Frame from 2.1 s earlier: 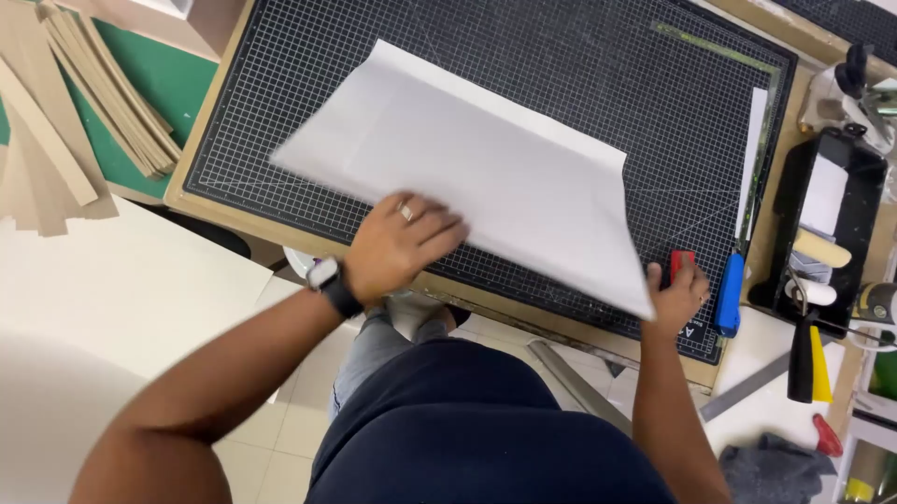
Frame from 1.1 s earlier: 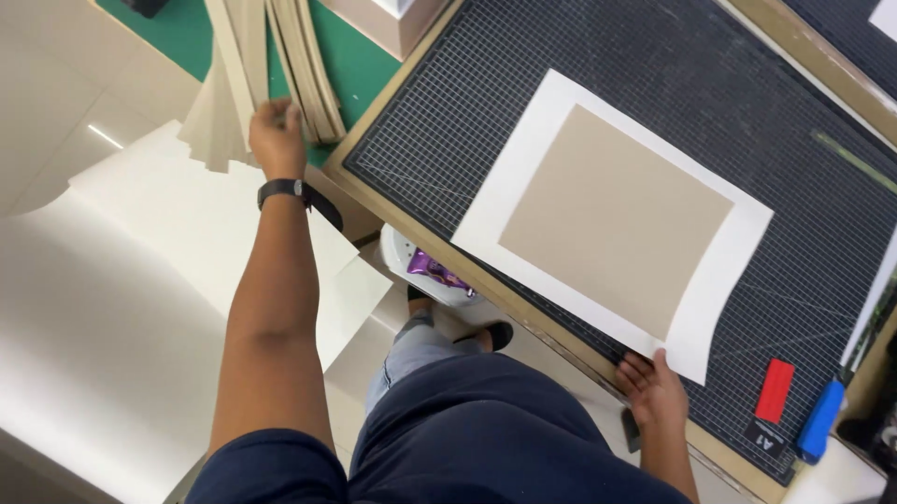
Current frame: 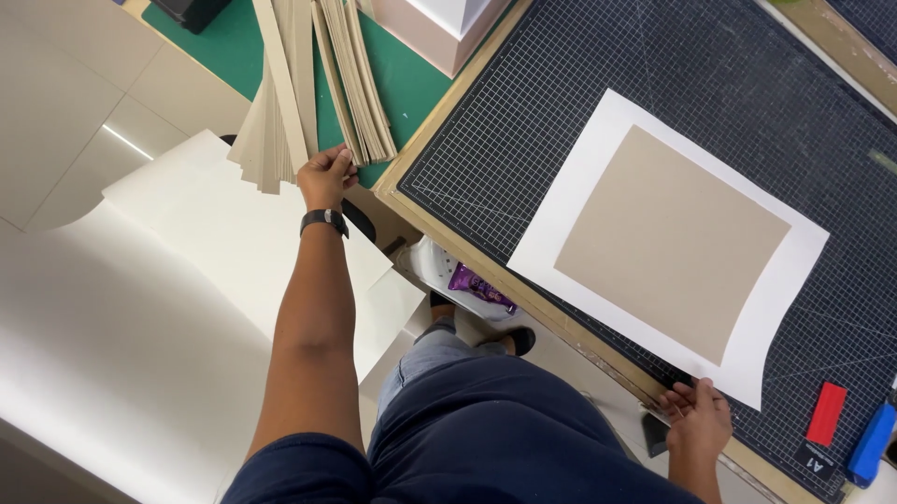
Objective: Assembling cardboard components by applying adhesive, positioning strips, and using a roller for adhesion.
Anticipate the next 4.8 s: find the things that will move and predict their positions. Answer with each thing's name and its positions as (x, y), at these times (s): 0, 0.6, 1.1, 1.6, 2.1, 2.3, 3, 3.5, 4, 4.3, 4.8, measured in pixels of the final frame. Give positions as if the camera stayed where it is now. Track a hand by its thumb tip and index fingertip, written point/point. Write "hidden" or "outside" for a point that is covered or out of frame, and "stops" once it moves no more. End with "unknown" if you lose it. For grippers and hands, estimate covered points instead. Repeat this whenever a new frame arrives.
white paper sheet with brown cardboard panel: (673, 244) (673, 244) (673, 244) (673, 244) (673, 244) (673, 244) (673, 244) (673, 244) (673, 244) (681, 239) (714, 250)
narrow brown cardboard strip: hidden hidden hidden (334, 95) (381, 141) (590, 209) outside (881, 297) (868, 282) outside outside
narrow brown cardboard strip: hidden hidden hidden (331, 97) (382, 144) (579, 206) (872, 293) (850, 277) (852, 268) (896, 270) (896, 270)
left hand: (346, 152)/(348, 148) (363, 145)/(357, 145) (362, 145)/(367, 142) (355, 143)/(334, 144) (384, 221)/(373, 188) (473, 283)/(475, 242) (658, 315)/(665, 292) (636, 273)/(648, 257) (642, 270)/(652, 255) (639, 229)/(662, 208) (642, 269)/(667, 233)
right hand: (707, 379)/(697, 385) (697, 370)/(688, 379) (694, 371)/(683, 377) (697, 371)/(682, 375) (653, 370)/(677, 357) (609, 346)/(632, 318) (674, 281)/(680, 279) (676, 281)/(699, 285) (669, 283)/(694, 279) (671, 300)/(695, 294) (728, 323)/(747, 299)

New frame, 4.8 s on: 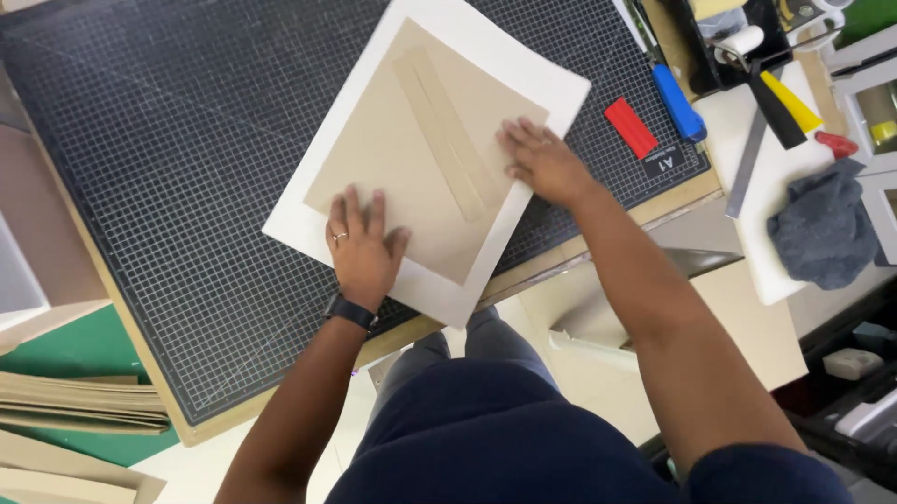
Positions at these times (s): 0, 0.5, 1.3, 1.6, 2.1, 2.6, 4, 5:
narrow brown cardboard strip: (450, 132) (473, 115) (466, 117) (451, 127) stops
narrow brown cardboard strip: (435, 139) (453, 126) (450, 126) (436, 134) stops
small glue roller with yellow handle: (771, 81) (771, 81) (771, 81) (771, 81) (780, 68) (800, 49) (790, 30) (788, 28)
left hand: (405, 231)/(381, 194) (473, 181)/(466, 142) (475, 174)/(465, 132) (488, 192)/(473, 130) (497, 207)/(487, 141) (498, 203)/(479, 148) (745, 119)/(774, 99) (752, 123)/(771, 112)
right hand: (505, 173)/(494, 142) (478, 183)/(480, 163) (480, 182)/(482, 157) (648, 99)/(654, 74) (800, 81)/(800, 65) (822, 64)/(822, 40) (804, 36)/(797, 21) (800, 25)/(797, 14)

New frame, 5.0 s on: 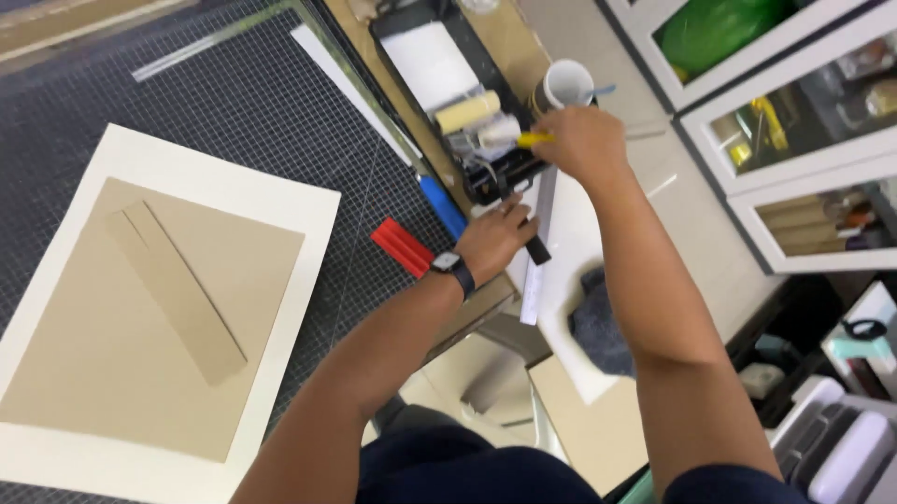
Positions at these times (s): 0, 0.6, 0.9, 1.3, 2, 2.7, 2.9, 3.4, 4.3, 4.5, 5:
small glue roller with yellow handle: (530, 139) (511, 110) (536, 151) (528, 138) (325, 231) (175, 310) (148, 324) (134, 268) (113, 255) (121, 261) (120, 261)
left hand: (523, 228)/(537, 216) (523, 230)/(539, 218) (525, 232)/(538, 218) (539, 231)/(538, 201) (224, 381)/(196, 334) (238, 365)/(222, 337) (234, 365)/(221, 341) (242, 374)/(225, 342) stops
right hand: (533, 139)/(533, 126) (521, 123)/(521, 105) (546, 160)/(548, 142) (532, 144)/(534, 127) (346, 266)/(345, 243) (183, 339)/(209, 318) (173, 348)/(174, 318) (166, 292)/(150, 264) (148, 278)/(136, 253) (155, 282)/(148, 257) (151, 278)/(140, 253)

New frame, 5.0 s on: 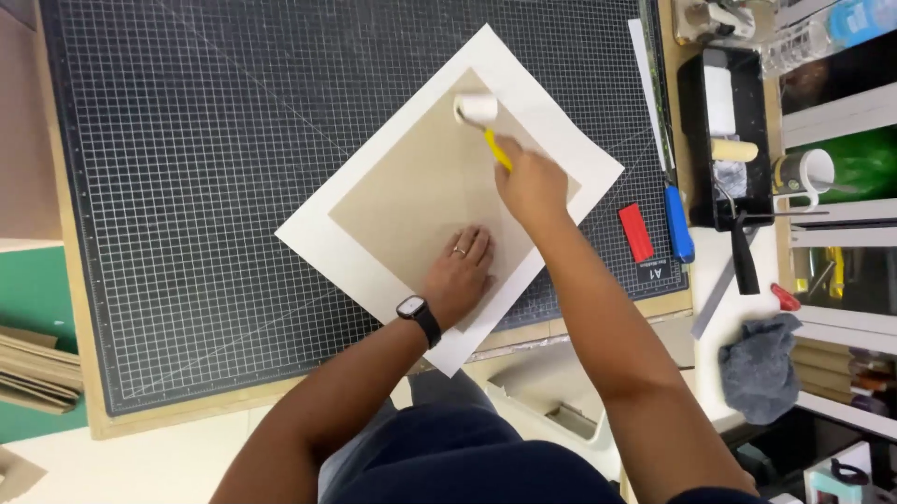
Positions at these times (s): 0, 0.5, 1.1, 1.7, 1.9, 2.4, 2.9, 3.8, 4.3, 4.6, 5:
small glue roller with yellow handle: (492, 140) (494, 184) (502, 243) (513, 276) (506, 242) (516, 296) (513, 290) (512, 288) (512, 290) (510, 282) (500, 199)
left hand: (492, 276)/(492, 239) (492, 276)/(491, 238) (507, 299)/(498, 257) (505, 324)/(500, 285) (493, 336)/(486, 299) (483, 333)/(479, 297) stops
right hand: (503, 164)/(499, 141) (503, 205)/(500, 180) (512, 267)/(509, 243) (523, 296)/(518, 272) (517, 272)/(511, 247) (526, 316)/(519, 288) (525, 310)/(517, 284) (526, 309)/(518, 281) (524, 311)/(516, 283) (525, 301)/(515, 275) (511, 218)/(504, 192)

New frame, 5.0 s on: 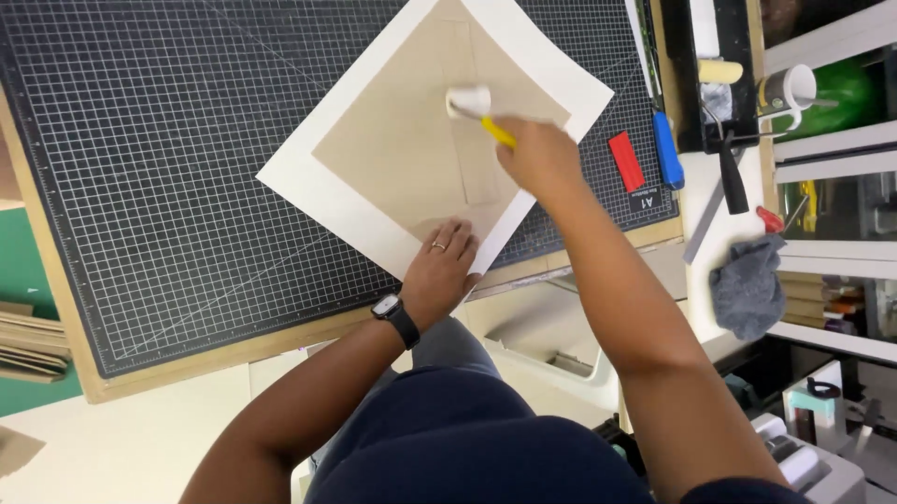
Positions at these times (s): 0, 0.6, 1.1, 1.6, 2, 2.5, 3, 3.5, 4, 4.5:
small glue roller with yellow handle: (492, 127) (500, 183) (487, 88) (491, 136) (503, 160) (529, 226) (774, 123) (733, 123) stops
left hand: (479, 274)/(476, 239) (477, 274)/(476, 238) (477, 275)/(476, 239) (477, 272)/(476, 238) (472, 267)/(472, 246) (463, 247)/(473, 227) (499, 226)/(479, 188) (482, 203)/(473, 164) (508, 207)/(491, 170) (511, 201)/(474, 177)
right hand: (505, 146)/(495, 121) (513, 203)/(505, 178) (501, 101)/(491, 77) (503, 161)/(499, 134) (514, 186)/(509, 159) (551, 249)/(538, 221) (775, 143)/(787, 119) (786, 121)/(819, 97) (591, 177)/(581, 157) (506, 180)/(499, 179)

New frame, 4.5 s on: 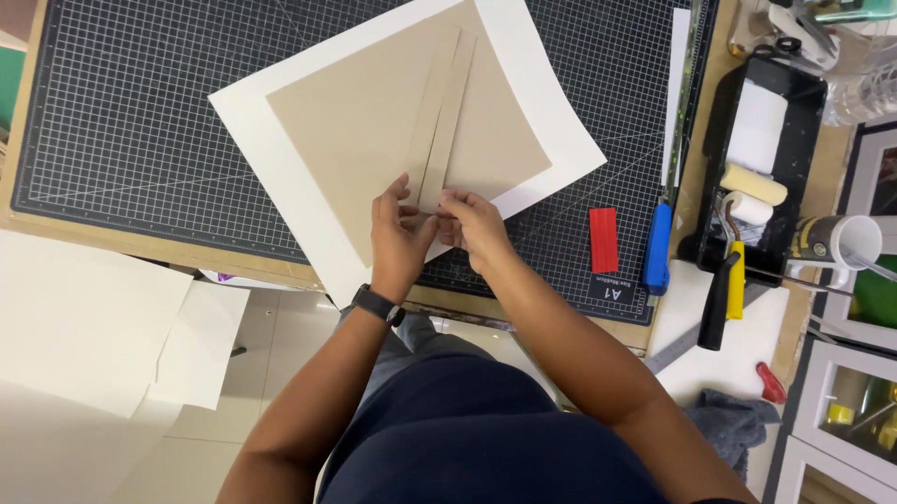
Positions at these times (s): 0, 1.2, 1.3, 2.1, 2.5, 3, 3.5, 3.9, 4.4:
white paper sheet with brown cardboard panel: (412, 130) (412, 130) (412, 130) (387, 150) stops
narrow brown cardboard strip: (447, 126) (531, 130) (587, 119) (586, 199) (540, 168) (513, 162) stops
left hand: (433, 221)/(402, 180) (507, 229)/(465, 176) (520, 199)/(493, 150) (499, 243)/(508, 233) (486, 127)/(500, 106) (484, 111)/(501, 91) (486, 112)/(508, 85) (486, 114)/(506, 85) (486, 122)/(506, 88)
right hand: (440, 199)/(441, 198) (535, 144)/(541, 131) (581, 135)/(590, 122) (581, 222)/(594, 192) (531, 183)/(545, 156) (508, 178)/(518, 148) stops

